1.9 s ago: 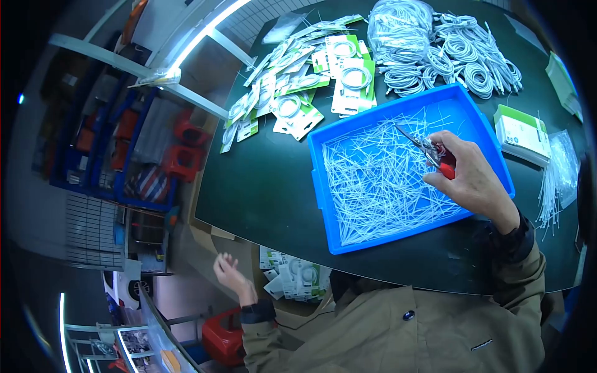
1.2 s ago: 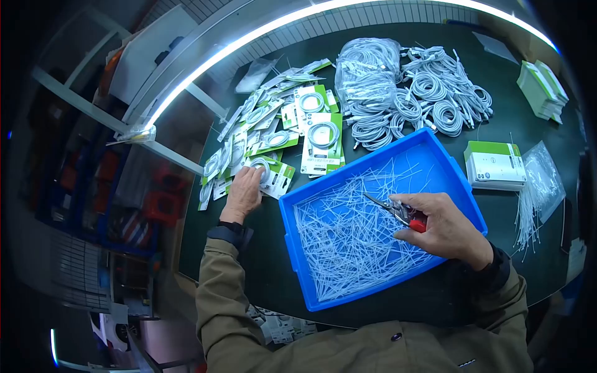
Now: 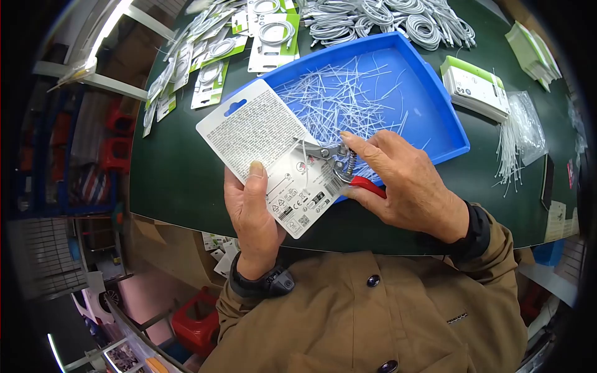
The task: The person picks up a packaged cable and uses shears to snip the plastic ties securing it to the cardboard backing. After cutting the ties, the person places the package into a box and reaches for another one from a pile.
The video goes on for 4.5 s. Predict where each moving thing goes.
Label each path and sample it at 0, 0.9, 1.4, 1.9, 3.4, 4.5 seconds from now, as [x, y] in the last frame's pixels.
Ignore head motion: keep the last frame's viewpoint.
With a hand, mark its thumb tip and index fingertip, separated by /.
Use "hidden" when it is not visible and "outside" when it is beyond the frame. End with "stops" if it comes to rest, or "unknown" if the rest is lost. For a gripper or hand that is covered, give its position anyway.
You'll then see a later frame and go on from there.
red-handled shears: [341, 162] [364, 177] [366, 180] [375, 167] [370, 159] [322, 209]
green-and-white cable package: [272, 157] [332, 146] [343, 150] [341, 143] [217, 191] [247, 208]
left hand: [253, 166]/[252, 138] [290, 147]/[312, 129] [308, 145]/[322, 130] [298, 134]/[320, 122] [205, 146]/[226, 152] [193, 149]/[239, 185]
right hand: [355, 191]/[348, 139] [377, 205]/[372, 161] [378, 205]/[371, 161] [389, 192]/[381, 149] [387, 193]/[368, 135] [354, 213]/[320, 187]

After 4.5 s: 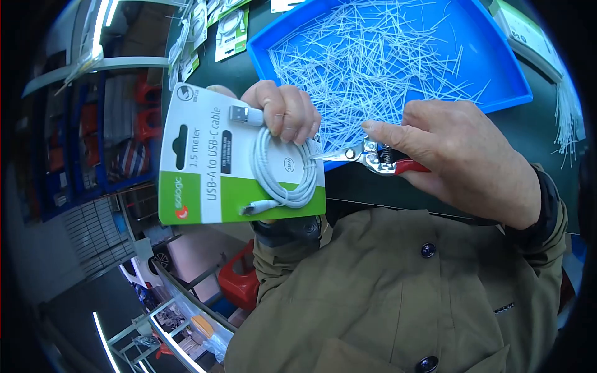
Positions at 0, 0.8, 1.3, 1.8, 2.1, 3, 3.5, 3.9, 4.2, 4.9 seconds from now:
red-handled shears: [375, 156] [387, 114] [410, 63] [422, 32] [409, 44] [408, 53] [407, 51] [406, 49] [374, 106] [412, 89]
green-and-white cable package: [243, 159] [293, 159] [223, 223] [226, 234] hidden hidden hidden hidden hidden hidden
green-and-white cable package: [285, 5] [285, 5] [285, 5] [285, 5] [285, 5] outside [217, 64] [172, 207] [241, 130] [335, 60]
left hand: [205, 95]/[267, 130] [263, 95]/[292, 129] [190, 189]/[209, 213] [197, 223]/[218, 227] [194, 227]/[207, 219] outside unknown
right hand: [413, 163]/[372, 129] [399, 127]/[390, 94] [403, 89]/[412, 64] [424, 56]/[424, 22] [409, 70]/[409, 33] [412, 76]/[406, 39] unknown

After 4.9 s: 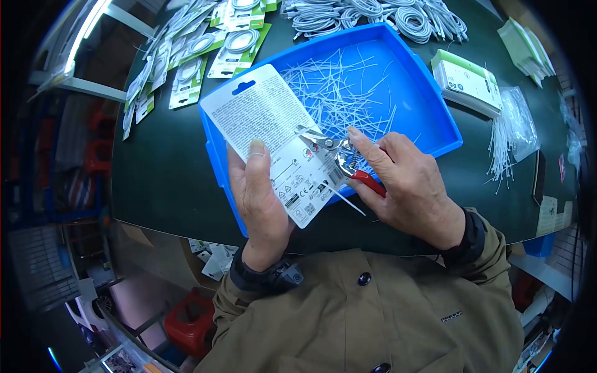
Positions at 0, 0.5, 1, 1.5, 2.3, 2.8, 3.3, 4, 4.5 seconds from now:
red-handled shears: [341, 156] [342, 165] [341, 171] [344, 168] [348, 172] [346, 174] [345, 175] [370, 148] [285, 218]
green-and-white cable package: [275, 145] [291, 141] [292, 140] [302, 133] [254, 138] [258, 139] [265, 138] [228, 121] [174, 216]
left hand: [251, 143]/[257, 116] [261, 132]/[291, 114] [266, 130]/[286, 113] [281, 130]/[291, 111] [215, 137]/[241, 114] [221, 138]/[242, 113] [232, 135]/[253, 113] [204, 143]/[207, 121] [158, 150]/[182, 195]
right hand: [358, 183]/[352, 133] [360, 193]/[350, 147] [359, 202]/[349, 152] [359, 197]/[348, 147] [363, 199]/[352, 152] [366, 200]/[349, 152] [365, 201]/[350, 154] [384, 191]/[372, 124] [329, 234]/[287, 195]

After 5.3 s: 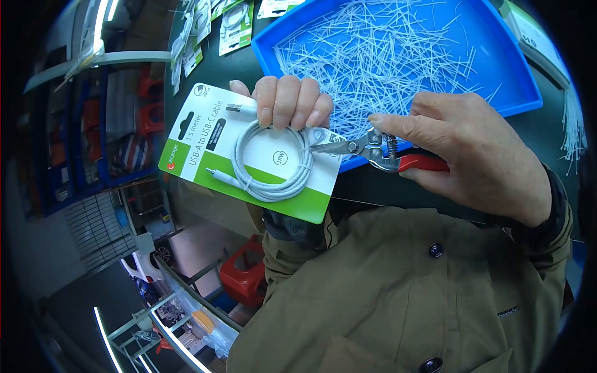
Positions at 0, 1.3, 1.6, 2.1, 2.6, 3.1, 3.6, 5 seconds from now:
red-handled shears: [378, 150] [418, 60] [413, 58] [415, 62] [411, 67] [418, 68] [420, 118] [438, 125]
green-and-white cable package: [252, 152] [222, 235] hidden hidden hidden hidden hidden hidden
green-and-white cable package: [236, 26] [236, 26] [236, 26] [236, 26] [232, 34] [215, 100] [330, 120] [380, 123]
left hand: [235, 79]/[257, 126] [195, 214]/[218, 221] [195, 222]/[207, 214] [229, 39]/[216, 34] [237, 42]/[223, 39] [151, 100]/[175, 76] [263, 106]/[291, 78] [322, 89]/[361, 72]
right hand: [420, 165]/[379, 123] [429, 79]/[427, 50] [422, 89]/[421, 48] [422, 92]/[419, 51] [421, 94]/[415, 54] [423, 112]/[401, 30] [443, 157]/[426, 90] [456, 159]/[446, 100]

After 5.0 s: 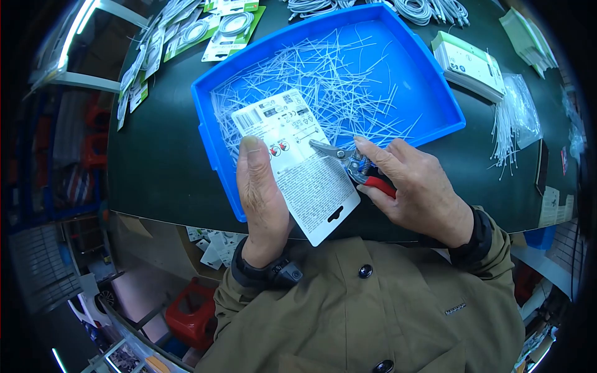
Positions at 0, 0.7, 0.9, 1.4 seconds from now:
red-handled shears: [353, 161] [362, 145] stops
green-and-white cable package: [297, 166] [322, 168] [323, 169] [327, 167]
left hand: [244, 140]/[282, 120] [272, 126]/[314, 120] [277, 127]/[317, 124] [285, 131]/[315, 120]
right hand: [373, 189]/[359, 139] [373, 172]/[364, 125] [380, 174]/[364, 118] [382, 170]/[365, 118]

